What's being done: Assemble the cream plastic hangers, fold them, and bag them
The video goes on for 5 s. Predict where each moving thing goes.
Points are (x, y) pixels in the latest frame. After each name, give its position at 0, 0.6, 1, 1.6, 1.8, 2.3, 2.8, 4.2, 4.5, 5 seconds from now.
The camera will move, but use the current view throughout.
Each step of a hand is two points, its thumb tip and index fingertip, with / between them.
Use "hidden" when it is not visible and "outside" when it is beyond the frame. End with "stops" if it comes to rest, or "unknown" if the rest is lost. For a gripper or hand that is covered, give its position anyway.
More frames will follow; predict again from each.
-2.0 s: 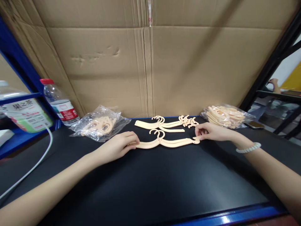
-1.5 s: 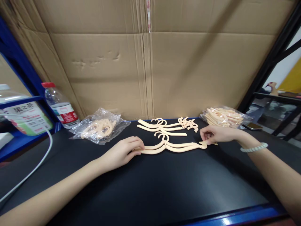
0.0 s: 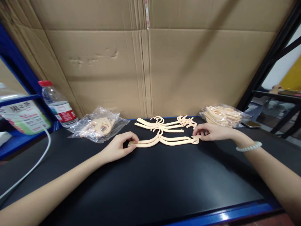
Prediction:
left hand: (137, 144)/(138, 144) (132, 145)/(135, 144) (134, 147)/(138, 144) (134, 144)/(138, 141) (133, 138)/(135, 138) (132, 138)/(135, 139) (132, 138)/(134, 139) (136, 138)/(137, 141) stops
right hand: (198, 139)/(194, 138) (197, 140)/(195, 140) (188, 143)/(184, 137) (185, 133)/(186, 134) (190, 127)/(190, 129) (184, 132)/(181, 130) (179, 131)/(178, 133) (191, 122)/(189, 123) (199, 118)/(197, 120) (194, 124)/(193, 126)

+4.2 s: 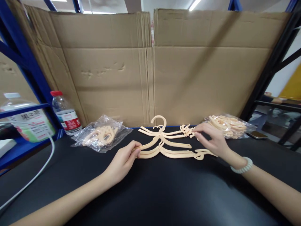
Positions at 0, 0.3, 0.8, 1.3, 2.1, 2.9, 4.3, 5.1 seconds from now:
small cream hanger end piece: hidden hidden (197, 135) (199, 125) (193, 125) (195, 134) (194, 138) (197, 129)
right hand: (196, 132)/(194, 134) (204, 128)/(201, 129) (199, 133)/(197, 136) (203, 121)/(200, 123) (189, 139)/(190, 133) (191, 144)/(194, 145) (192, 146)/(195, 146) (191, 143)/(193, 142)

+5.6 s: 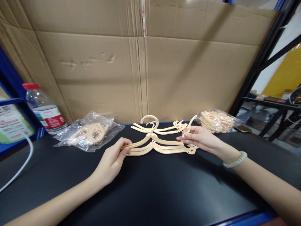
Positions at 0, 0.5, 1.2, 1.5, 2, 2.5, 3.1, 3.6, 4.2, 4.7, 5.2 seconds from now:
cream plastic hanger body: (151, 135) (152, 135) (151, 131) (147, 129) (152, 148) (153, 154) stops
small cream hanger end piece: (190, 126) (185, 131) (186, 126) (187, 123) (194, 131) (197, 153) (198, 158) (193, 151) (191, 148) stops
left hand: (129, 146)/(131, 149) (130, 147)/(131, 148) (131, 147)/(132, 149) (127, 144)/(128, 144) (129, 154)/(123, 160) (132, 160)/(131, 163) (133, 158)/(133, 162) (134, 157)/(136, 159) (133, 157)/(139, 154) (133, 154)/(135, 150) (133, 152)/(134, 149)
right hand: (183, 135)/(184, 135) (182, 140)/(183, 142) (179, 137)/(183, 137) (182, 130)/(178, 133) (193, 131)/(191, 131) (196, 152)/(197, 151) (189, 162)/(181, 147) (186, 155)/(181, 148) (185, 151)/(181, 145) (186, 131)/(185, 134) (195, 128)/(192, 131)

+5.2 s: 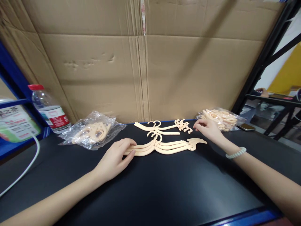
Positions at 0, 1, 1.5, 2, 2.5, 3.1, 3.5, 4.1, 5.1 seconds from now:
cream plastic hanger body: (155, 129) (155, 129) (155, 129) (155, 129) (156, 130) (155, 127) (150, 113) (149, 138) (151, 140)
small cream hanger end piece: hidden (190, 128) (194, 122) (192, 120) (191, 115) (192, 114) (194, 112) (194, 124) (187, 128)
left hand: (135, 150)/(136, 147) (134, 150)/(136, 147) (134, 149)/(135, 146) (134, 136)/(136, 135) (144, 129)/(145, 128) (146, 128)/(145, 128) (140, 121)/(144, 118) (138, 146)/(143, 144) (139, 147)/(145, 145)
right hand: (196, 126)/(194, 129) (191, 131)/(191, 133) (195, 120)/(193, 122) (195, 117)/(193, 119) (192, 122)/(193, 121) (192, 123)/(193, 121) (193, 123)/(199, 121) (184, 133)/(184, 130) (182, 137)/(185, 139)

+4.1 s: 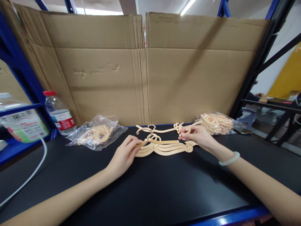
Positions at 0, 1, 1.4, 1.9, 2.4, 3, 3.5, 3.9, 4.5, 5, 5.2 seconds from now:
cream plastic hanger body: (148, 139) (150, 142) (151, 142) (149, 141) (148, 138) (144, 131) (150, 145) (153, 154) (154, 152) stops
small cream hanger end piece: (190, 127) (184, 131) (185, 129) (186, 128) (188, 127) (189, 127) (192, 139) (192, 149) (191, 147) stops
left hand: (138, 147)/(143, 145) (139, 148)/(145, 146) (139, 148)/(145, 146) (140, 147)/(145, 146) (140, 148)/(145, 146) (139, 145)/(142, 139) (136, 154)/(139, 153) (140, 157)/(140, 161) (141, 155)/(144, 155) stops
right hand: (181, 135)/(181, 133) (179, 139)/(182, 141) (178, 139)/(182, 138) (177, 138)/(182, 137) (177, 136)/(183, 136) (180, 133)/(178, 133) (191, 137)/(190, 136) (191, 149)/(191, 147) (189, 147)/(191, 145) (186, 137)/(189, 140) (187, 132)/(189, 135)

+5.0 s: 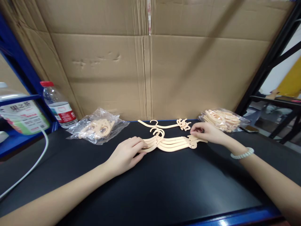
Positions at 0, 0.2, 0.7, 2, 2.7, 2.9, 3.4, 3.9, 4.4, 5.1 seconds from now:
cream plastic hanger body: (155, 126) (155, 126) (155, 126) (155, 126) (155, 126) (155, 126) (155, 124) (152, 120) (152, 135) (150, 134)
small cream hanger end piece: hidden hidden (188, 128) (191, 127) (201, 121) (200, 122) (200, 117) (204, 110) (195, 123) (190, 128)
left hand: (144, 151)/(147, 149) (144, 151)/(148, 149) (144, 151)/(148, 149) (142, 151)/(148, 149) (143, 131)/(145, 129) (146, 126)/(149, 124) (153, 125)/(151, 123) (144, 129)/(143, 126) (145, 142)/(146, 139) (145, 140)/(145, 139)
right hand: (191, 133)/(193, 136) (192, 129)/(193, 132) (195, 123)/(196, 127) (191, 130)/(189, 132) (202, 115)/(199, 117) (203, 114)/(200, 117) (201, 115)/(197, 117) (197, 120)/(202, 115) (185, 131)/(186, 131) (183, 137)/(183, 138)

